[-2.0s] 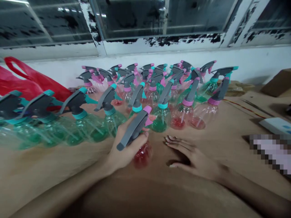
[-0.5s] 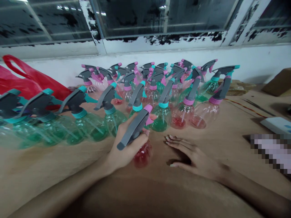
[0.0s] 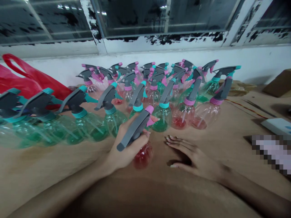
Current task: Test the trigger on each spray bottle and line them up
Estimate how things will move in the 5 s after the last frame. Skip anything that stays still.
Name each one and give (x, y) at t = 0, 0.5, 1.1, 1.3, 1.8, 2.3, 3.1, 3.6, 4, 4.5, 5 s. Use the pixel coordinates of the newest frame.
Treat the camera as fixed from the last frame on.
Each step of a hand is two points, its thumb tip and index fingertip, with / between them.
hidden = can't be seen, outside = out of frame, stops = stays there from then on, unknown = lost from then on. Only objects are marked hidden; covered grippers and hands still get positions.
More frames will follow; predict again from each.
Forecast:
pink spray bottle with grey and pink trigger head: (141, 141) (139, 143) (140, 141) (140, 141) (139, 142) (139, 141) (138, 142) (139, 141) (139, 141) (142, 140) (184, 141)
left hand: (146, 132)/(147, 132) (144, 134)/(145, 134) (146, 131)/(145, 132) (146, 131)/(146, 130) (146, 131)/(145, 131) (146, 131)/(148, 129) (143, 134)/(146, 133) (147, 132)/(147, 131) (146, 131)/(147, 131) (149, 130)/(148, 130) (194, 131)/(197, 128)
right hand: (175, 166)/(167, 143) (175, 166)/(167, 143) (175, 166)/(167, 143) (174, 166)/(167, 143) (175, 165)/(167, 143) (175, 166)/(167, 143) (174, 166)/(167, 143) (175, 166)/(167, 143) (175, 166)/(167, 142) (174, 166)/(167, 142) (186, 172)/(182, 138)

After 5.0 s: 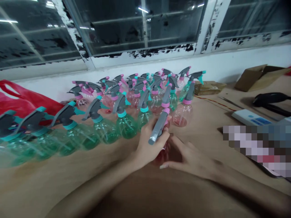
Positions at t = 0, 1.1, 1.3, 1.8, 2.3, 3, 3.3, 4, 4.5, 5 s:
pink spray bottle with grey and pink trigger head: (161, 139) (199, 115) (201, 113) (202, 108) (201, 108) (199, 109) stops
left hand: (165, 130)/(167, 127) (184, 143)/(183, 127) (172, 153)/(174, 142) (170, 155)/(173, 147) (192, 121)/(177, 106) (188, 110)/(178, 103) (193, 113)/(179, 99) (184, 149)/(181, 134) (183, 151)/(180, 138) (180, 149)/(178, 134)
right hand: (164, 165)/(162, 137) (201, 123)/(205, 112) (202, 119)/(205, 109) (202, 113)/(204, 104) (199, 112)/(204, 104) (200, 113)/(205, 106) (207, 116)/(215, 102) (232, 140)/(249, 129) (235, 136)/(252, 132) (235, 137)/(252, 132)

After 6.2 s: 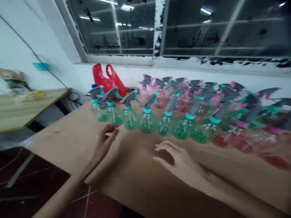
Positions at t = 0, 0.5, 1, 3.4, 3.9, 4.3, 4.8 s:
green spray bottle with grey and teal trigger head: (98, 107) (98, 109) hidden hidden (233, 140) (222, 141) (223, 141)
left hand: (118, 130)/(118, 129) (101, 107)/(97, 102) unknown
right hand: (159, 158)/(158, 153) (117, 158)/(119, 150) (114, 159)/(117, 149) (217, 167)/(212, 148) stops

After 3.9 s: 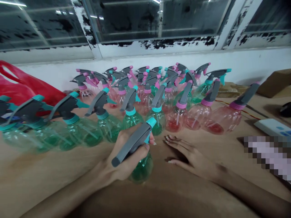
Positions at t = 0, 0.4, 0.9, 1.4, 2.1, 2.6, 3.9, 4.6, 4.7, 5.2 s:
left hand: (147, 145)/(155, 145) (152, 141)/(158, 129) (152, 142)/(155, 136) unknown

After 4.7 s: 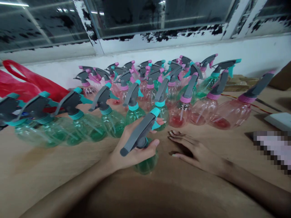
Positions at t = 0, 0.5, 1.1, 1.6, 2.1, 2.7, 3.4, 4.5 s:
left hand: (156, 142)/(165, 121) (151, 141)/(162, 124) (156, 140)/(164, 119) (157, 140)/(166, 121) (157, 140)/(164, 120) (157, 138)/(162, 121) (149, 139)/(155, 136) (155, 138)/(162, 122)

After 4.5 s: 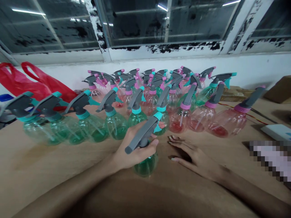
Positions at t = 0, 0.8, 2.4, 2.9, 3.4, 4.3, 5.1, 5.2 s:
green spray bottle with grey and teal trigger head: (144, 147) (145, 146) (147, 151) (133, 160) outside outside outside outside
green spray bottle with grey and teal trigger head: (31, 123) (31, 123) (31, 123) (31, 123) (31, 123) (27, 134) (19, 139) (11, 145)
left hand: (156, 140)/(163, 125) (157, 141)/(165, 124) (158, 158)/(155, 117) (141, 177)/(141, 143) (14, 199)/(6, 180) (12, 138)/(7, 129) (12, 144)/outside outside
right hand: (175, 160)/(169, 142) (175, 160)/(169, 144) (175, 160)/(169, 144) (167, 161)/(163, 147) (59, 178)/(69, 160) (8, 124)/(12, 113) (5, 131)/(11, 127) outside/(5, 131)

